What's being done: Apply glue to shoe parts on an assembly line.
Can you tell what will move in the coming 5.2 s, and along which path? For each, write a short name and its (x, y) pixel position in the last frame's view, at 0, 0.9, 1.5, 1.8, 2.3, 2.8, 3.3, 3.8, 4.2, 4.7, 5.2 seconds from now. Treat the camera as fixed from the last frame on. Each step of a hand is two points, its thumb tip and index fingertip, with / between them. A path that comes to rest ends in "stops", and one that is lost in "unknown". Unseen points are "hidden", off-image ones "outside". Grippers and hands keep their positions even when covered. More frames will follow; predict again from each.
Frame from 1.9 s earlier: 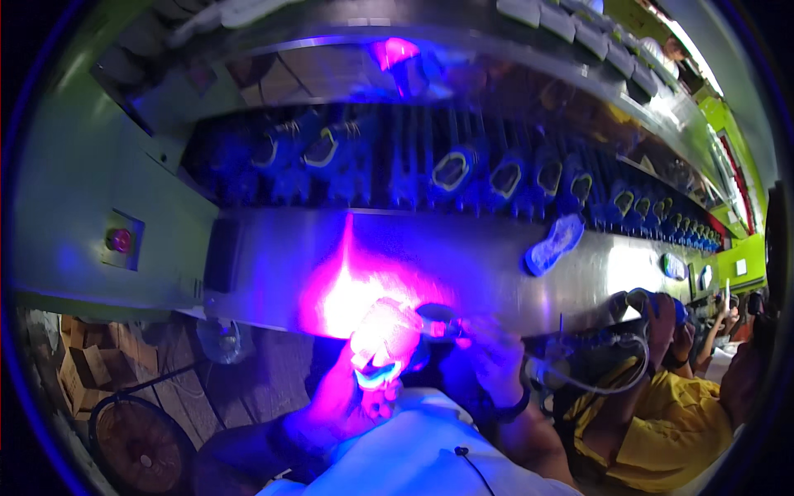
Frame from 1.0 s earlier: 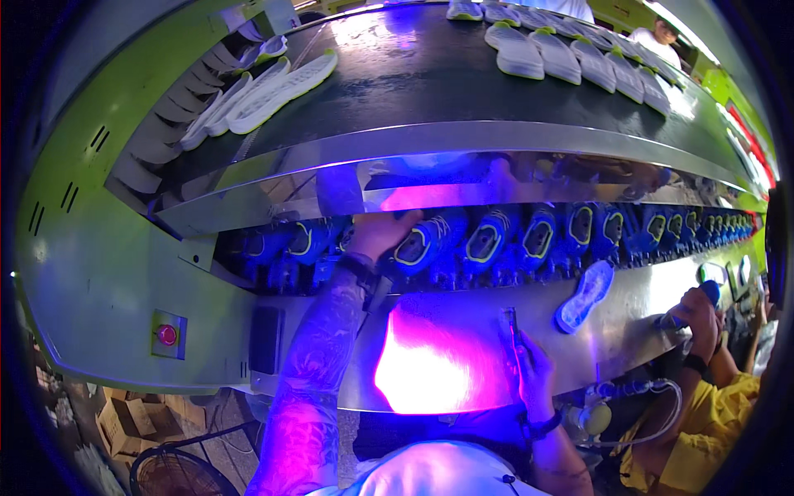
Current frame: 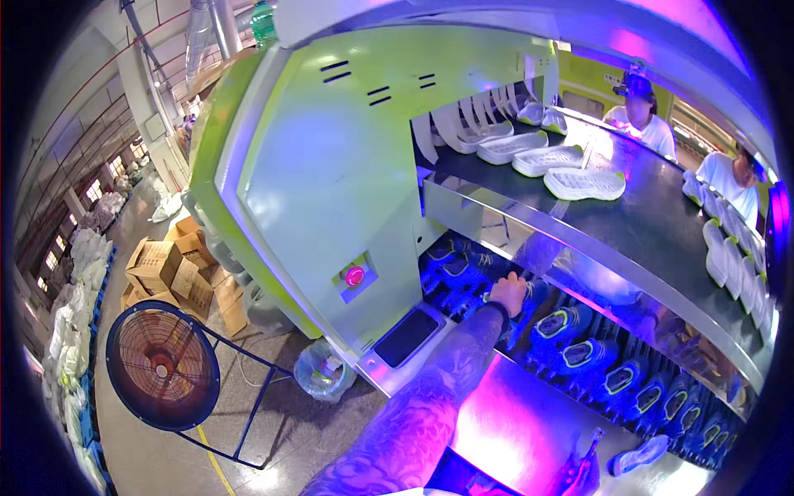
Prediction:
glue brush with hose: (591, 456) (540, 474) (549, 460) (527, 472) (529, 474) (518, 484) (522, 487) (527, 476) (526, 457) (501, 472) (499, 460)
blue sneaker upper with lime collar: (515, 295) (490, 469) (484, 475) (487, 466) (489, 469) (497, 450) (501, 437) (482, 446) (473, 447) (473, 437) (463, 432)
left hand: (512, 295)/(513, 283) (472, 468)/(492, 444) (462, 477)/(478, 488) (466, 465)/(480, 476) (469, 462)/(486, 471) (476, 441)/(499, 435) (471, 431)/(504, 405) (454, 460)/(487, 420) (443, 480)/(470, 444) (457, 469)/(478, 427) (444, 451)/(461, 395)
right hand: (556, 414)/(563, 400) (530, 485)/(542, 467) (547, 480)/(560, 461) (518, 493)/(536, 476) (527, 489)/(544, 473) outside/(531, 487) outside/(530, 485) (528, 484)/(541, 470) (520, 476)/(536, 458) (495, 487)/(511, 472) (496, 474)/(509, 459)

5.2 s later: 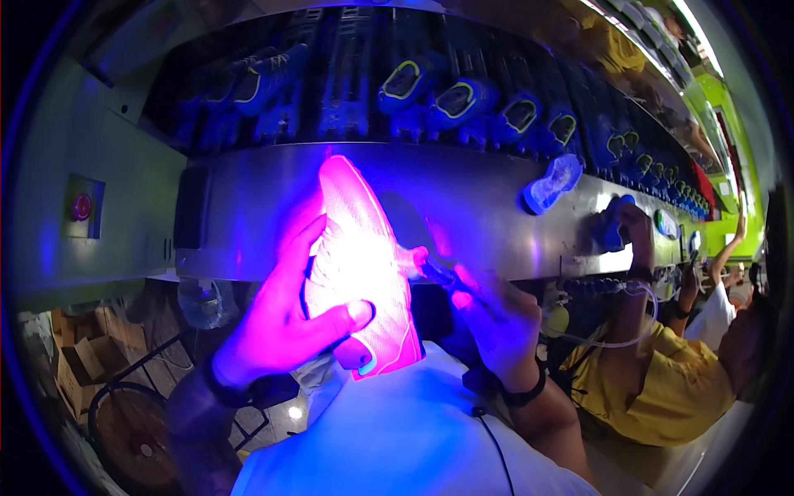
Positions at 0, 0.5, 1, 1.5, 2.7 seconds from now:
glue brush with hose: (444, 275) (439, 279) (429, 256) (418, 245) (448, 203)
blue sneaker upper with lime collar: (363, 273) (331, 244) (331, 248) (328, 257) (326, 99)
left hand: (361, 314)/(324, 219) (305, 239)/(286, 195) (266, 226)/(307, 216) (259, 255)/(323, 267) (313, 107)/(309, 77)
right hand: (454, 297)/(457, 267) (458, 308)/(456, 278) (464, 285)/(455, 250) (461, 266)/(446, 231) (442, 216)/(442, 198)

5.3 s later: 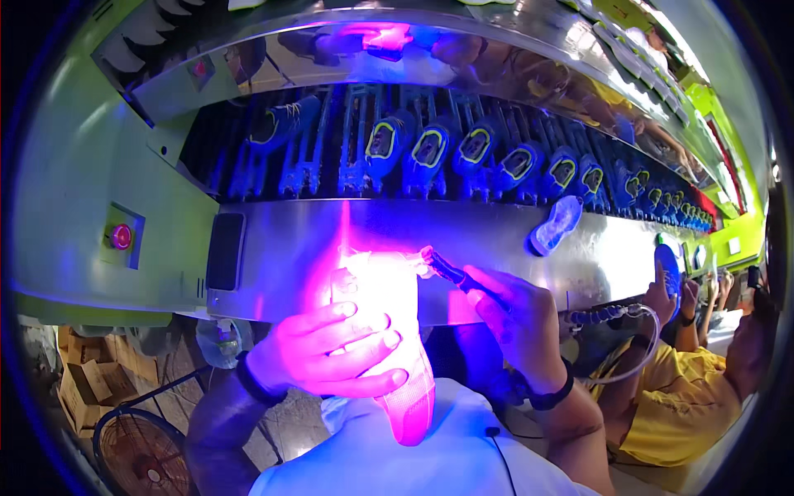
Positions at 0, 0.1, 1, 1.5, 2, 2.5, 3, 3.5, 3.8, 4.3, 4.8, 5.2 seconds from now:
glue brush with hose: (454, 274) (447, 285) (441, 333) (445, 333) (451, 309) (439, 301) (420, 299) (422, 346) (398, 299) (390, 316) (395, 302) (385, 287)
blue sneaker upper with lime collar: (388, 341) (384, 336) (377, 321) (365, 290) (366, 288) (364, 326) (357, 315) (341, 311) (325, 309) (301, 284) (304, 280) (320, 291)
left hand: (375, 356)/(402, 371) (368, 349)/(395, 363) (356, 325)/(375, 328) (345, 298)/(351, 263) (341, 308)/(344, 255) (348, 380)/(351, 302) (354, 375)/(343, 302) (348, 349)/(344, 285) (328, 346)/(313, 276) (301, 296)/(285, 249) (282, 274)/(295, 257) (273, 279)/(318, 289)
right hand: (472, 297)/(470, 267) (463, 311)/(462, 283) (454, 350)/(453, 320) (451, 359)/(452, 325) (461, 327)/(465, 301) (449, 322)/(447, 294) (429, 325)/(431, 294) (421, 359)/(424, 334) (411, 325)/(412, 297) (405, 339)/(404, 312) (412, 327)/(408, 301) (418, 302)/(397, 275)

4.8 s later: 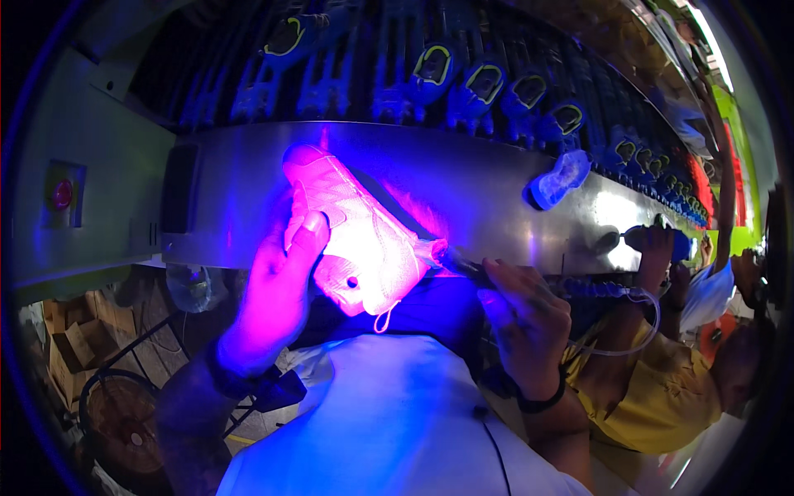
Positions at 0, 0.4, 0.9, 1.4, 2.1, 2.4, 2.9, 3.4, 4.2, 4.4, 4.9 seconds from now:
glue brush with hose: (465, 265) (473, 250) (469, 261) (434, 255) (459, 224) (451, 224) (434, 237) (446, 207) (502, 207) (513, 207) (536, 208)
blue sneaker upper with lime collar: (354, 236) (371, 249) (376, 281) (345, 277) (364, 60) stops
blue sneaker upper with lime collar: (295, 33) (295, 33) (295, 33) (295, 33) (295, 33) (297, 36) (297, 60) stops
left hand: (312, 224)/(322, 197) (296, 231)/(351, 241) (315, 277)/(379, 303) (305, 279)/(355, 290) (349, 60)/(340, 31) (293, 57)/(282, 24) (248, 121)/(224, 81) (249, 226)/(228, 194) (261, 201)/(244, 181) (262, 202)/(247, 184) (233, 215)/(220, 197)
right hand: (484, 297)/(485, 266) (508, 271)/(502, 238) (483, 275)/(487, 251) (430, 274)/(432, 243) (467, 243)/(461, 228) (465, 244)/(465, 224) (452, 253)/(448, 227) (421, 220)/(419, 195) (80, 218)/(70, 191) (120, 161)/(115, 138) (534, 227)/(541, 216)

